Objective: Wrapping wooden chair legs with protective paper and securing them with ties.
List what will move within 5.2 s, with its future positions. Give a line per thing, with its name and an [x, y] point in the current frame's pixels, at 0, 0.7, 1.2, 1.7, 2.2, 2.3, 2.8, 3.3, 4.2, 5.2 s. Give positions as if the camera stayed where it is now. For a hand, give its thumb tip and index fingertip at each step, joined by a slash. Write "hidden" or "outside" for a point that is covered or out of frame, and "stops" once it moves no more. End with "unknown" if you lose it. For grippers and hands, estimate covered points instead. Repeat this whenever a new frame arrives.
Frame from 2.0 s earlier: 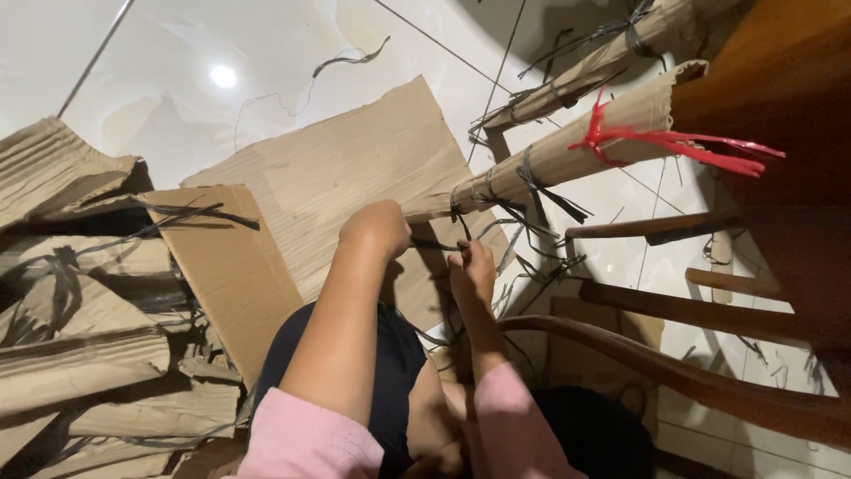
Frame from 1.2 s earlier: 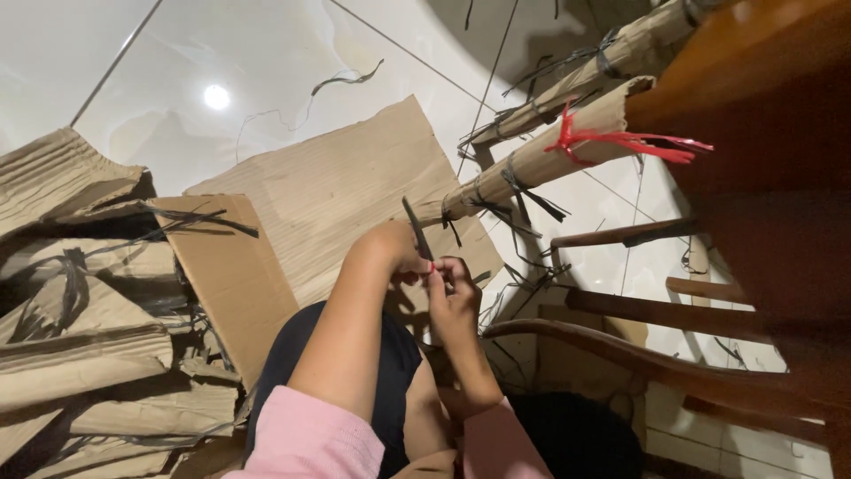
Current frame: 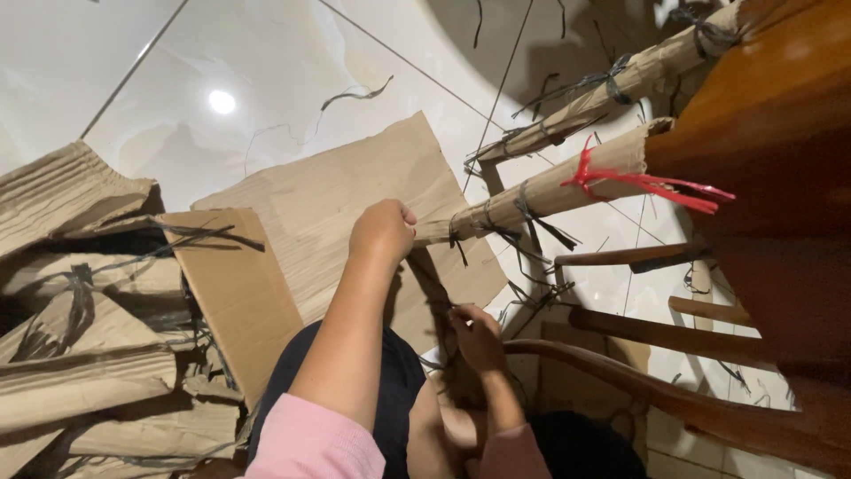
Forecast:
black plastic tie: hidden [502, 243] [404, 195] [402, 188] [431, 243] [433, 245] [433, 253] [428, 252] [428, 245] [434, 245]
left hand: [411, 231]/[411, 226] [403, 215]/[408, 215] [421, 216]/[411, 214] [418, 199]/[426, 201] [420, 249]/[418, 248] [427, 250]/[421, 247] [437, 267]/[429, 263] [421, 277]/[418, 272] [428, 245]/[411, 242] [424, 243]/[421, 245]
right hand: [453, 318]/[449, 313] [497, 270]/[505, 253] [443, 229]/[443, 219] [461, 236]/[458, 237] [446, 255]/[448, 263] [442, 262]/[443, 260] [448, 265]/[442, 263] [425, 254]/[428, 257] [427, 253]/[432, 252] [428, 253]/[436, 249]

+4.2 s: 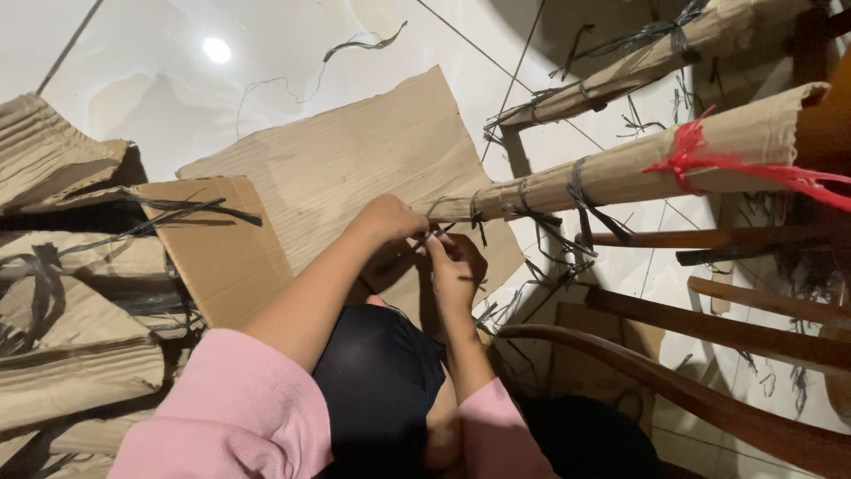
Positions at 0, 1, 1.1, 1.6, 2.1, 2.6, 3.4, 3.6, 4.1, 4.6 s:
left hand: [433, 227]/[414, 222] [428, 225]/[425, 227] [423, 223]/[419, 223] [415, 193]/[421, 201] [382, 150]/[390, 163] [417, 168]/[417, 189] [436, 227]/[431, 225] [437, 228]/[433, 223] [437, 233]/[437, 221] [430, 233]/[434, 222]
right hand: [432, 237]/[437, 236] [433, 237]/[442, 232] [432, 237]/[440, 233] [419, 247]/[424, 243] [469, 238]/[470, 240] [476, 227]/[474, 231] [420, 274]/[416, 268] [417, 275]/[416, 266] [448, 231]/[439, 239] [448, 231]/[446, 231]

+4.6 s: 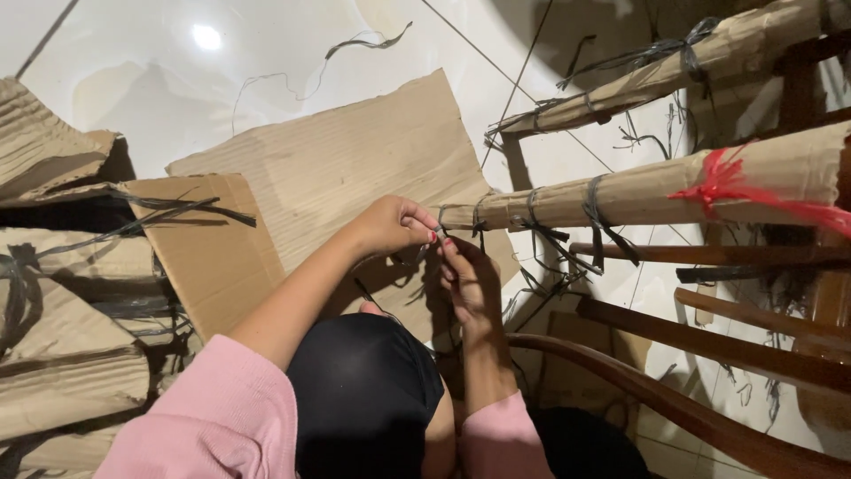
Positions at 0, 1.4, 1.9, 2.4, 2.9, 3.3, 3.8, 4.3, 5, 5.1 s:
black plastic tie: [440, 233] [435, 229] [430, 224] [433, 225] [435, 221] [432, 221] [491, 249] stops
left hand: [429, 240]/[433, 228] [440, 236]/[423, 240] [433, 236]/[421, 240] [431, 234]/[423, 224] [424, 236]/[428, 231] [423, 209]/[420, 207] [406, 211]/[398, 176] [421, 382]/[409, 373] [466, 418]/[464, 414] [461, 406]/[464, 414]
right hand: [448, 239]/[445, 238] [431, 238]/[439, 234] [436, 241]/[437, 239] [437, 245]/[438, 239] [438, 242]/[436, 238] [441, 249]/[446, 247] [442, 314]/[445, 300] [487, 367]/[486, 350] [461, 347]/[461, 322] [447, 348]/[455, 320]

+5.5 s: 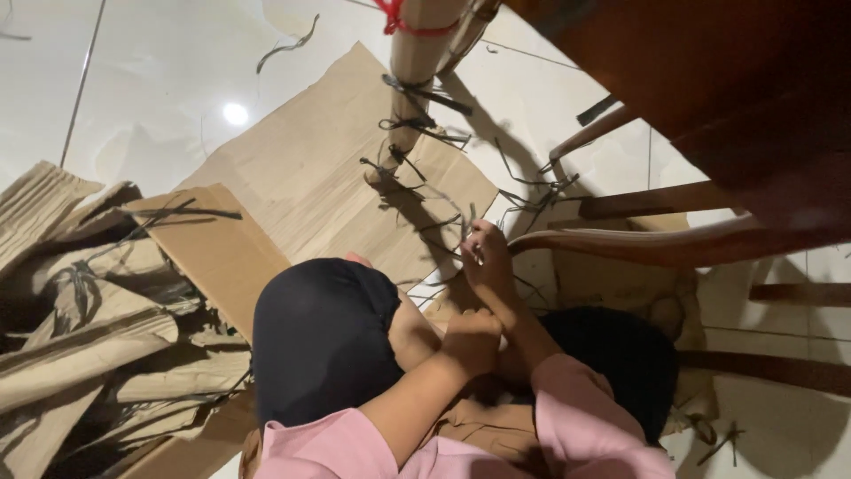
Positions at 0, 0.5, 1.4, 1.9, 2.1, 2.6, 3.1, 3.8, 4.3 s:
wooden chair: [705, 113] [705, 113] [619, 62] [618, 65] [624, 60] outside outside outside [525, 7]
black plastic tie: [468, 226] [466, 260] [648, 246] [620, 230] [606, 223] [566, 202] [497, 143] [495, 121] [611, 146]
left hand: [489, 338]/[489, 332] [495, 350]/[481, 349] [453, 277]/[441, 277] [577, 105]/[562, 40] [561, 89]/[581, 37] [514, 46]/outside [433, 53]/outside [421, 104]/[403, 53] [582, 200]/[605, 200]
right hand: [461, 245]/[471, 249] [451, 267]/[459, 265] [640, 251]/[649, 238] [649, 233]/[635, 246] [682, 240]/[686, 269] [622, 180]/[611, 215] [553, 108]/[547, 172] [543, 124]/[522, 89] [656, 154]/[635, 146]

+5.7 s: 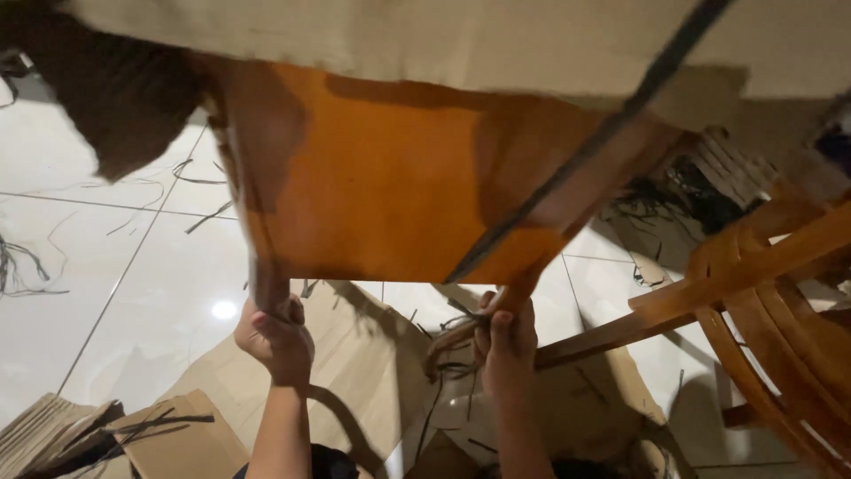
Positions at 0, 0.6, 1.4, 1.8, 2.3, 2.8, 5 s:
wooden chair: [412, 180] [430, 169] [481, 170] [478, 186] [457, 218] [456, 253] [510, 193]
black plastic tie: [465, 317] [464, 326] [483, 374] [467, 389] [421, 426] [370, 466] hidden
corrugated cardboard strip: [47, 432] [47, 432] [47, 432] [47, 432] [47, 432] [47, 432] [372, 335]
left hand: [252, 324]/[280, 315] [254, 299]/[295, 288] [290, 268]/[321, 280] [278, 269]/[321, 282] [275, 274]/[309, 258] [291, 329]/[297, 317] unknown
right hand: [507, 315]/[491, 299] [501, 326]/[494, 324] [513, 377]/[521, 353] [498, 394]/[496, 377] [483, 406]/[503, 388] [387, 462]/[379, 452] [418, 318]/[406, 304]

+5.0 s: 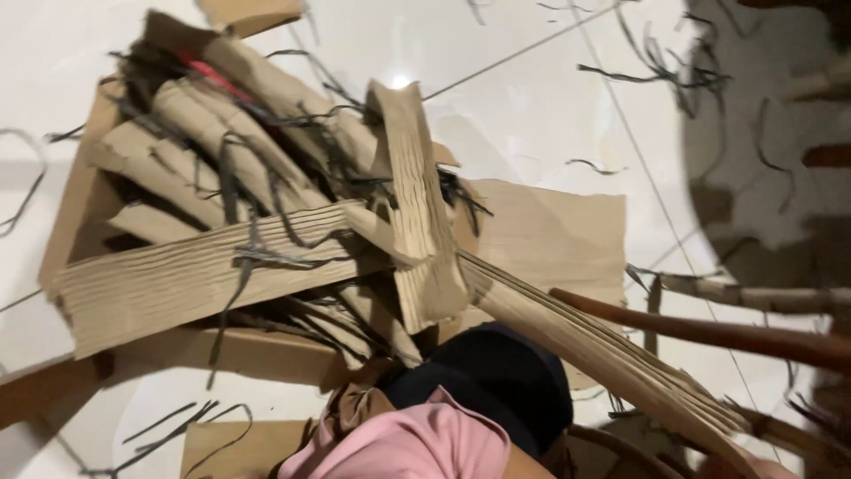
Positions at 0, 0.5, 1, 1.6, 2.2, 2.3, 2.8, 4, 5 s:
black plastic tie: hidden hidden outside [816, 476] [781, 424] [775, 423] [822, 450] [827, 369] [774, 356]
corrugated cardboard strip: [598, 357] outside outside outside outside outside outside outside outside
right hand: [702, 437]/[705, 416] outside outside [744, 402]/[794, 415] [783, 418]/[800, 429] [781, 433]/[796, 433] outside [828, 421]/[821, 439] [815, 424]/[844, 431]

